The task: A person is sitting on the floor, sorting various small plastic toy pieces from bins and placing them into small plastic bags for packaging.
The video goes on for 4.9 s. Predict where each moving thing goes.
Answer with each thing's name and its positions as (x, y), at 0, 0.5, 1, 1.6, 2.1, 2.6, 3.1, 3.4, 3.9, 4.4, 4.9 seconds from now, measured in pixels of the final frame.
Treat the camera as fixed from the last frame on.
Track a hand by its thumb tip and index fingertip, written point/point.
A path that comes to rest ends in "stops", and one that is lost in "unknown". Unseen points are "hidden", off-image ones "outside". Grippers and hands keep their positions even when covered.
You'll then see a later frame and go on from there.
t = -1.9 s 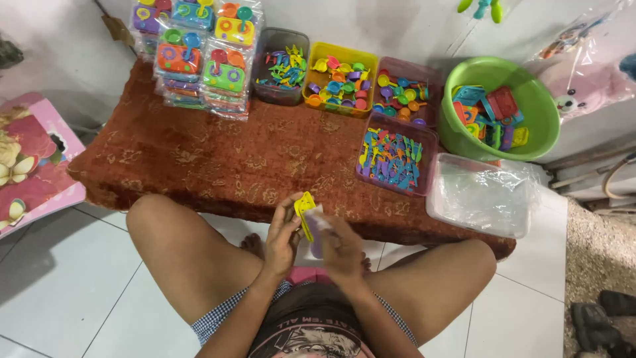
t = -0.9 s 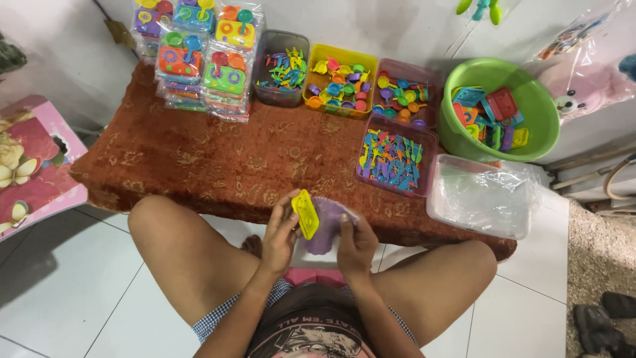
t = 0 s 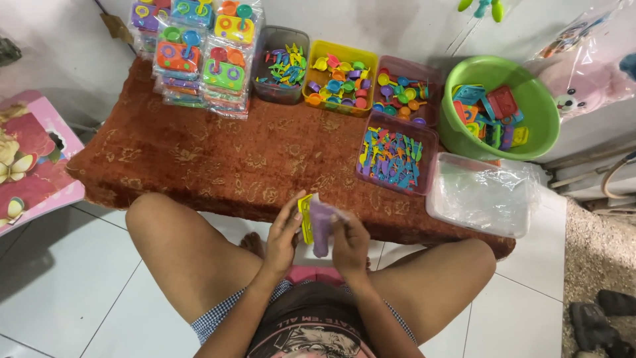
purple and white cloth: (323, 223) (321, 225) (325, 221) (323, 213) (332, 201) (320, 202) (333, 204) (321, 203) (328, 207) (325, 203) (323, 204)
left hand: (298, 217)/(301, 196) (307, 221)/(310, 195) (316, 223)/(313, 198) (316, 215)/(312, 210) (321, 233)/(319, 213) (291, 212)/(303, 210) (296, 217)/(307, 214) (304, 227)/(313, 216) (311, 231)/(311, 215) (308, 232)/(310, 218) (307, 220)/(308, 222)
right hand: (335, 216)/(325, 217) (328, 218)/(323, 218) (332, 218)/(325, 218) (329, 232)/(321, 207) (328, 226)/(323, 204) (323, 234)/(309, 210) (317, 231)/(305, 208) (323, 232)/(310, 206) (330, 225)/(328, 195) (326, 225)/(317, 206) (323, 222)/(318, 209)

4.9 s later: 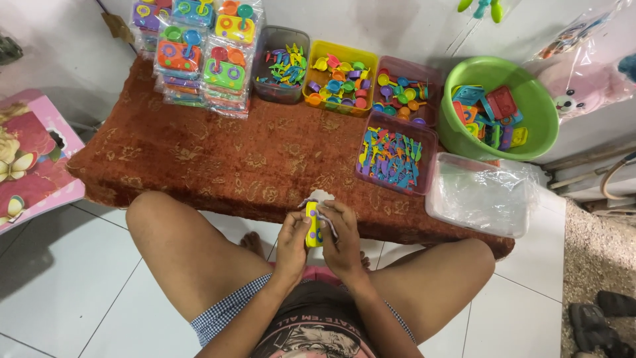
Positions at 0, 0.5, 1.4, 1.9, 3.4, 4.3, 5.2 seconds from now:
yellow toy stove: (313, 224) (316, 224) (299, 212) (308, 219) hidden (295, 206) (316, 168)
purple and white cloth: (323, 203) (322, 198) (321, 213) (323, 205) (300, 208) (316, 210) (402, 209)
left hand: (307, 219)/(308, 221) (306, 219)/(308, 220) (285, 211)/(288, 210) (299, 215)/(301, 215) (281, 216)/(285, 208) (288, 209)/(291, 204) (316, 159)/(308, 141)
right hand: (323, 221)/(317, 208) (329, 217)/(324, 210) (317, 233)/(310, 229) (316, 224)/(310, 220) (312, 261)/(297, 229) (320, 249)/(315, 217) (427, 202)/(417, 187)

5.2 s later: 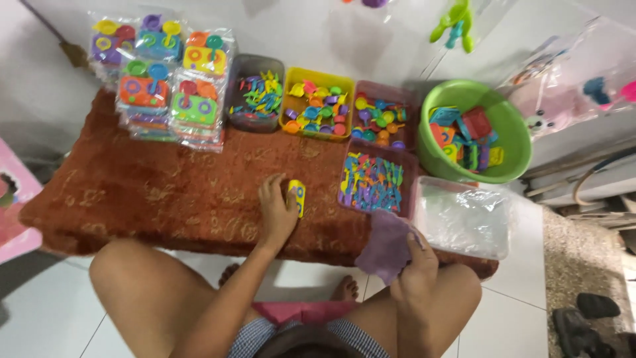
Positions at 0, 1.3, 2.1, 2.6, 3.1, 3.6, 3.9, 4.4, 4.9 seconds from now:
purple and white cloth: (386, 246) (292, 237) (293, 228) (285, 231) (297, 248) (313, 265) (315, 269) (313, 280) (318, 280)
red toy frying pan: hidden hidden hidden (363, 123) (342, 176) (315, 242) (325, 250) (323, 257) (321, 265)
left hand: (294, 193)/(285, 175) (242, 191)/(250, 183) (240, 192)/(252, 188) (300, 165)/(313, 164) (290, 235)/(298, 240) (301, 257)/(302, 253) (300, 281)/(309, 260) (305, 275)/(314, 266) (304, 277)/(305, 268)
right hand: (410, 238)/(400, 222) (377, 124)/(380, 122) (383, 114)/(379, 109) (356, 127)/(360, 125) (313, 247)/(309, 239) (320, 264)/(312, 252) (325, 265)/(322, 255) (327, 262)/(324, 265) (342, 255)/(340, 257)

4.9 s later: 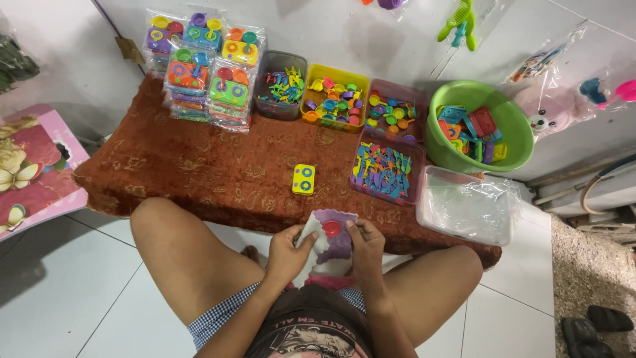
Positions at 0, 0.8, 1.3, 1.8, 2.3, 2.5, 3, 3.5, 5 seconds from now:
purple and white cloth: (327, 242) (322, 239) (317, 246) (319, 244) (319, 243) (318, 242) (320, 238) (319, 224) (318, 235)
left hand: (315, 236)/(316, 230) (313, 235)/(312, 231) (309, 236)/(319, 233) (320, 240)/(319, 236) (318, 236)/(317, 230) (321, 235)/(317, 230) (321, 231)/(315, 225) (317, 218)/(316, 215) (321, 231)/(314, 227)
right hand: (350, 222)/(348, 224) (343, 230)/(345, 227) (330, 236)/(333, 228) (330, 236)/(331, 226) (329, 245)/(329, 230) (332, 235)/(330, 235) (329, 237)/(329, 235) (331, 220)/(331, 217) (326, 227)/(326, 222)

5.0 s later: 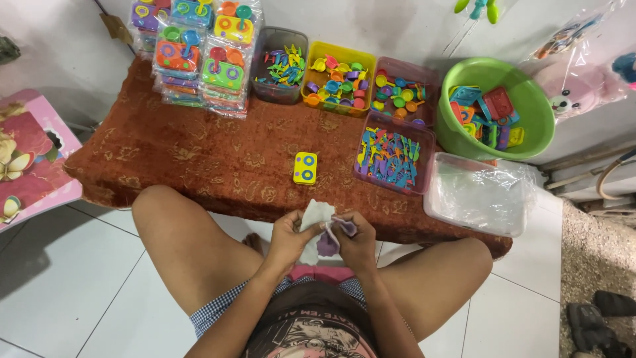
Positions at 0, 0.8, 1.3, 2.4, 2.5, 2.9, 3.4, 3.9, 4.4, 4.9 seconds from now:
purple and white cloth: (322, 231) (324, 230) (321, 233) (309, 213) (300, 201) (279, 179) (293, 182) (286, 180) (293, 182) (315, 204)
red toy frying pan: hidden hidden hidden (332, 202) (331, 190) (329, 158) stops
yellow toy pot: hidden hidden hidden hidden hidden hidden hidden (322, 64) (293, 173) (308, 196)
left hand: (326, 226)/(318, 222) (322, 224)/(324, 222) (321, 225)/(324, 221) (304, 207)/(304, 199) (288, 195)/(287, 188) (249, 166)/(267, 160) (269, 181)/(280, 174) (262, 180)/(276, 172) (284, 181)/(293, 168) (289, 196)/(305, 188)
right hand: (331, 222)/(331, 216) (333, 221)/(335, 212) (331, 223)/(329, 219) (326, 201)/(331, 193) (337, 186)/(338, 180) (332, 139)/(333, 134) (323, 75)/(319, 69) (328, 61)/(332, 57) (299, 167)/(298, 161) (333, 205)/(328, 195)

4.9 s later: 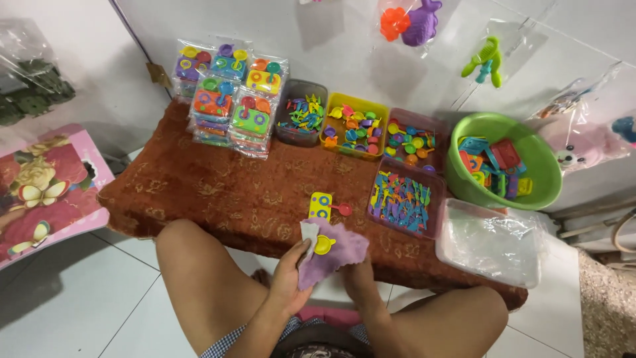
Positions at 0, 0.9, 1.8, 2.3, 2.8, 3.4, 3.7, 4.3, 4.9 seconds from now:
left hand: (305, 244)/(320, 237) (325, 261)/(328, 247) (322, 258)/(324, 254) (328, 260)/(331, 247) (329, 256)/(331, 244) (333, 254)/(338, 249) (335, 257)/(339, 243) (325, 252)/(331, 256) (330, 261)/(339, 258)
right hand: (346, 254)/(341, 244) (341, 265)/(346, 244) (335, 279)/(338, 269) (345, 269)/(333, 251) (353, 255)/(334, 246) (354, 268)/(338, 246) (342, 271)/(339, 239) (341, 272)/(339, 265) (351, 264)/(341, 254)

